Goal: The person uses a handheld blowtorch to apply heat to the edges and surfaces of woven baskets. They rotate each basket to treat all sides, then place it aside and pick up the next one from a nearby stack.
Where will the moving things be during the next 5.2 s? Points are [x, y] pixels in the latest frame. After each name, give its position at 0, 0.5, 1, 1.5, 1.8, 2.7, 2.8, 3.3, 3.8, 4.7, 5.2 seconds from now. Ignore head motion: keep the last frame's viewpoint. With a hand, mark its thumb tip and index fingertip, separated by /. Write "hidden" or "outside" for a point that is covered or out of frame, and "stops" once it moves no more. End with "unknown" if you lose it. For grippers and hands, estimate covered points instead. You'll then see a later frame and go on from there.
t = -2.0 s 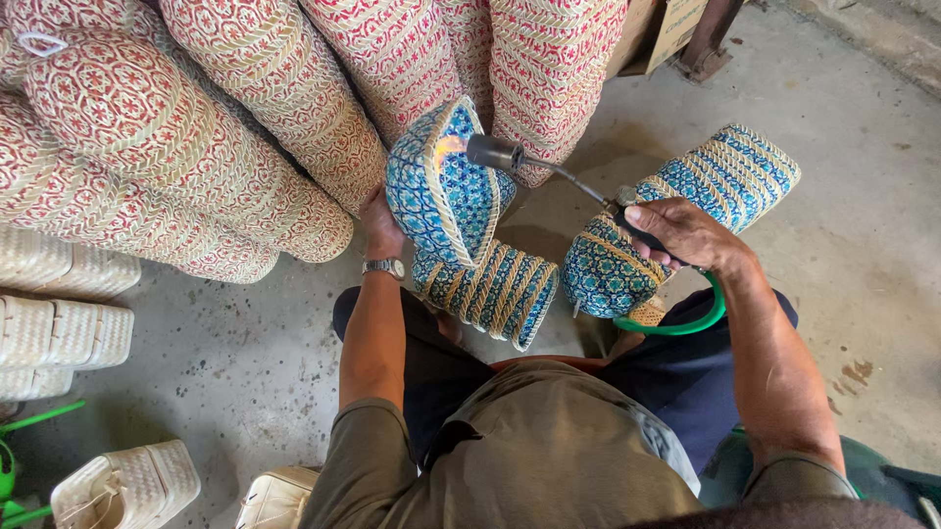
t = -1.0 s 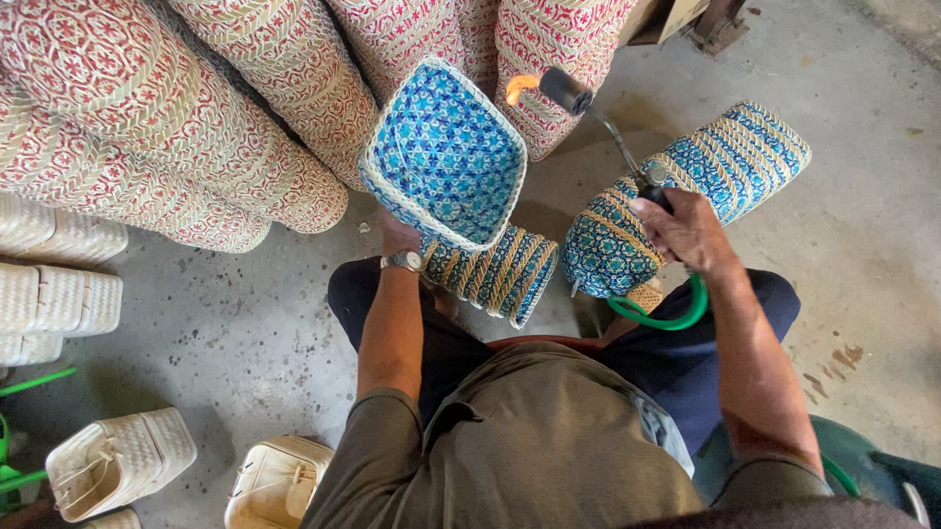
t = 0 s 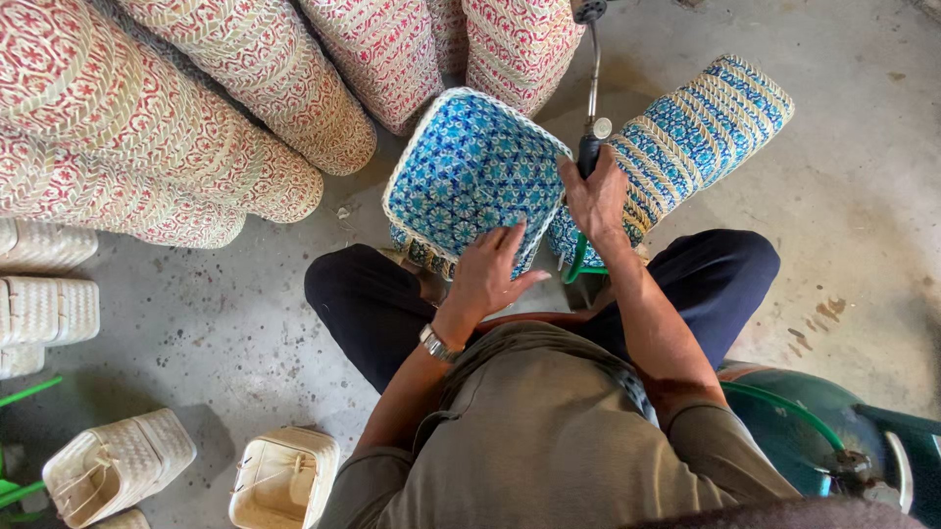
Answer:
gas blowtorch with green hose: [591, 132] [626, 186] [622, 167] [615, 185] [603, 191] [564, 198] [569, 208] [615, 185] [588, 166] [675, 125] [799, 118]
blue patterned woven basket: [476, 182] [423, 148] [408, 150] [366, 104] [370, 101] [377, 105] [374, 100] [372, 103] [413, 128] [400, 111] [434, 102]
left hand: [528, 263]/[516, 231] [376, 175]/[381, 170] [325, 174]/[332, 172] [305, 167]/[327, 143] [322, 160]/[341, 138] [348, 151]/[356, 136] [337, 148]/[347, 133] [307, 154]/[319, 139] [353, 141]/[367, 143] [357, 156]/[362, 138] [411, 136]/[402, 138]
right hand: [562, 160]/[586, 168] [629, 205]/[643, 224] [630, 191]/[637, 208] [620, 204]/[630, 223] [605, 211]/[611, 227] [569, 221]/[576, 226] [574, 228]/[590, 238] [616, 198]/[625, 222] [597, 187]/[601, 193] [671, 144]/[670, 168] [789, 136]/[768, 147]

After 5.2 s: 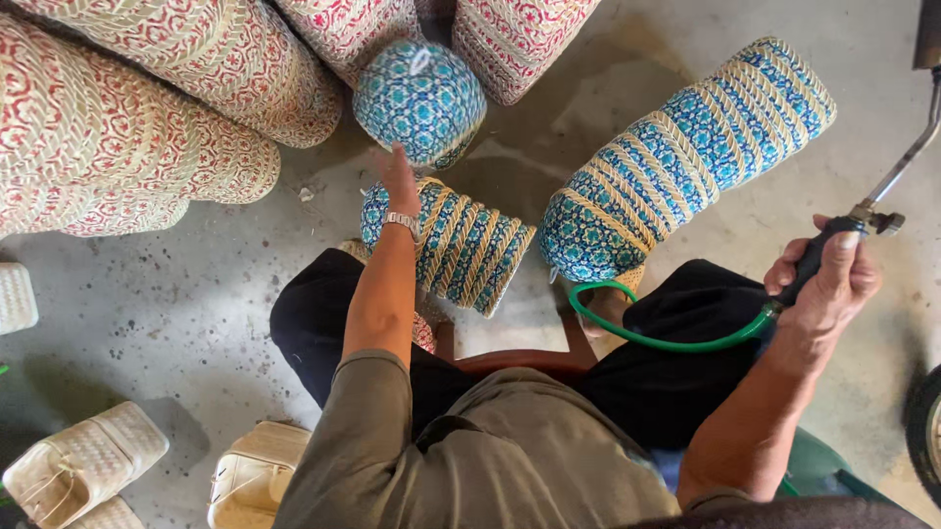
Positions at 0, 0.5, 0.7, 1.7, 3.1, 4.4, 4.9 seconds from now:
gas blowtorch with green hose: [863, 215] [864, 195] [873, 196] [852, 177] [879, 193] [831, 190] [806, 170]
blue patterned woven basket: [418, 101] [418, 105] [417, 105] [419, 86] [457, 133] stops
short stack of blue woven baskets: [454, 245] [454, 245] [454, 245] [454, 245] [449, 230] [422, 238] [393, 228]
left hand: [390, 141]/[380, 137] [437, 144]/[402, 107] [423, 147]/[397, 112] [436, 100]/[409, 69] [510, 284]/[510, 244] [385, 246]/[398, 241] [378, 276]/[382, 289]
right hand: [845, 239]/[815, 236] [852, 221]/[820, 218] [860, 223]/[828, 221] [839, 203]/[810, 205] [851, 208]/[836, 206] [805, 205]/[795, 204] [779, 184]/[773, 194]

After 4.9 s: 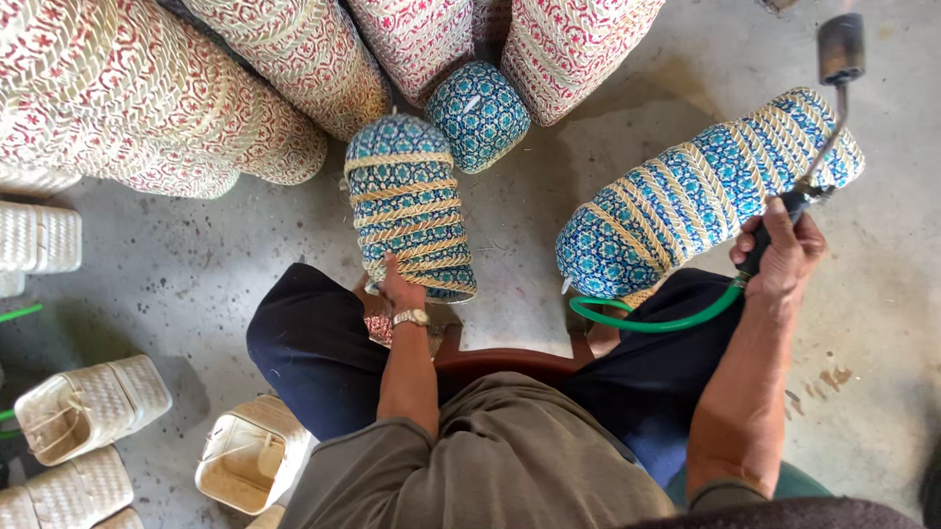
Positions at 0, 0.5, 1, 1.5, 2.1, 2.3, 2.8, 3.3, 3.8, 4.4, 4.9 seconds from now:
gas blowtorch with green hose: [803, 190] [809, 209] [813, 227] [830, 230] [832, 238] [755, 269] [595, 302] [603, 291] [593, 301] [567, 301] [587, 302]
blue patterned woven basket: hidden hidden hidden [435, 275] [439, 255] [394, 201] [367, 207] [334, 192] [313, 153] [312, 139] [324, 143]
short stack of blue woven baskets: [409, 210] [473, 252] [470, 275] [481, 255] [482, 351] stops
left hand: [387, 252]/[389, 267] [476, 267]/[464, 287] [492, 254]/[476, 246] [498, 283]/[488, 288] [404, 249]/[409, 235] [343, 228]/[346, 202] [273, 212]/[294, 228] [225, 221]/[257, 200] [224, 221]/[243, 178] [242, 207]/[268, 163] [228, 198]/[251, 158]
right hand: [776, 201]/[770, 211] [780, 220]/[772, 231] [779, 241]/[771, 251] [796, 236]/[785, 254] [819, 248]/[792, 247] [745, 284]/[725, 289] [597, 327]/[614, 340] [607, 320]/[619, 336] [594, 327]/[604, 333] [564, 335]/[580, 330] [587, 330]/[595, 328]

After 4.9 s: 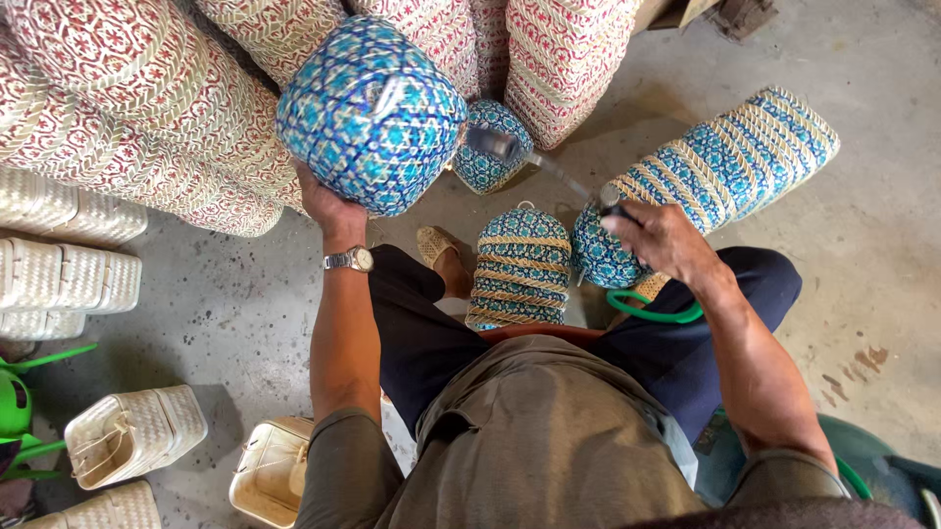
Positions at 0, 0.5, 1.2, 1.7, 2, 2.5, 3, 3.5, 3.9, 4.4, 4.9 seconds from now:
gas blowtorch with green hose: [606, 206] [611, 203] [612, 142] [581, 186] [583, 212] [595, 199] [623, 159] [629, 162] [626, 145] [575, 123] [566, 134]
blue patterned woven basket: [372, 116] [374, 121] [424, 142] [420, 133] [396, 117] [386, 124] [405, 131] [385, 118] [390, 102] [439, 121] [454, 125]
left hand: [296, 161]/[313, 133] [303, 141]/[326, 156] [375, 145]/[377, 161] [377, 144]/[387, 127] [353, 147]/[365, 129] [330, 150]/[342, 134] [344, 140]/[348, 150] [419, 171]/[403, 165] [422, 190]/[422, 190] [456, 211]/[460, 209] [476, 212]/[479, 208]
right hand: [609, 226]/[616, 233] [619, 217]/[627, 233] [615, 167]/[629, 175] [586, 208]/[597, 195] [592, 234]/[597, 218] [607, 216]/[610, 221] [632, 177]/[639, 201] [637, 188]/[638, 191] [628, 169]/[640, 166] [574, 147]/[586, 137] [558, 160]/[577, 151]

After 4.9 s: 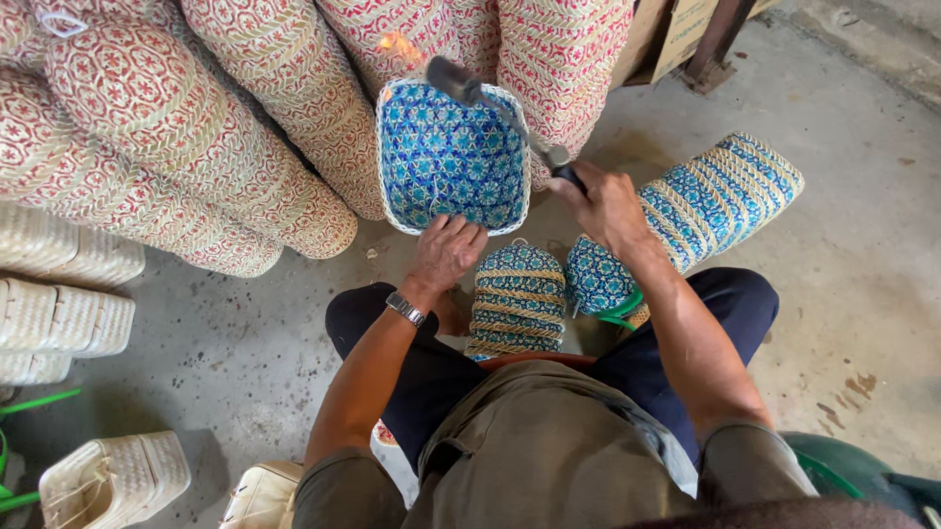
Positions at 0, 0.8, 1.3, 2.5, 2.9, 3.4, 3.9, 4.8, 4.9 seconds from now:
gas blowtorch with green hose: [556, 163] [611, 174] [602, 188] [552, 233] [536, 229] [572, 240] [585, 235] [609, 219] [614, 216]
blue patterned woven basket: [453, 157] [519, 230] [511, 235] [426, 160] [446, 167] [431, 148] [448, 141] [479, 171] [480, 176]
left hand: [474, 237]/[476, 234] [453, 192]/[429, 171] [452, 240]/[455, 245] [419, 230]/[400, 219] [442, 237]/[420, 225] [433, 219]/[410, 210] [443, 211]/[423, 200] [430, 204]/[426, 194] [434, 204]/[430, 193]
right hand: [550, 186]/[566, 179] [602, 205]/[617, 197] [595, 208]/[609, 208] [554, 259]/[571, 255] [535, 247]/[550, 241] [573, 264]/[591, 261] [583, 262]/[599, 259] [608, 237]/[627, 241] [609, 234]/[628, 236]

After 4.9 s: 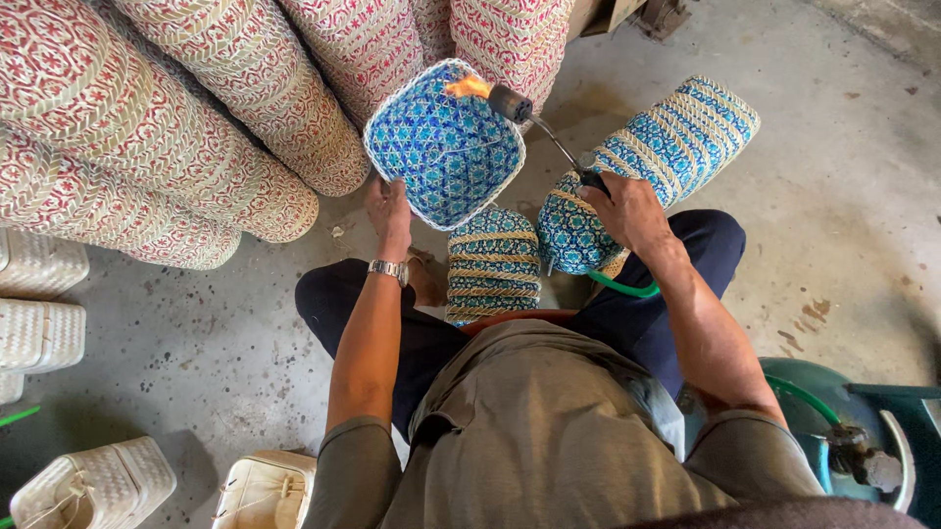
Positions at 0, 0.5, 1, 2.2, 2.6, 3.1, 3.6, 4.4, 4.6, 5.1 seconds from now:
gas blowtorch with green hose: [582, 172] [538, 203] [626, 167] [550, 201] [585, 163] [565, 167] [572, 187] [570, 187] [578, 167] [684, 108]
blue patterned woven basket: [444, 144] [473, 142] [435, 148] [427, 150] [420, 169] [427, 180] [372, 166] [364, 145] [375, 147] [389, 129]
left hand: [399, 178]/[395, 167] [416, 168]/[425, 167] [387, 179]/[388, 175] [379, 179]/[373, 169] [354, 150]/[349, 141] [368, 152]/[366, 133] [374, 139]/[352, 112] [309, 185]/[314, 172] [327, 194]/[338, 174] [351, 178]/[362, 158]
right hand: [579, 190]/[598, 191] [540, 213]/[549, 208] [620, 195]/[630, 205] [554, 217]/[567, 209] [591, 180]/[602, 183] [579, 185]/[584, 193] [580, 204]/[588, 218] [580, 197]/[598, 217] [582, 184]/[595, 207] [680, 120]/[673, 140]

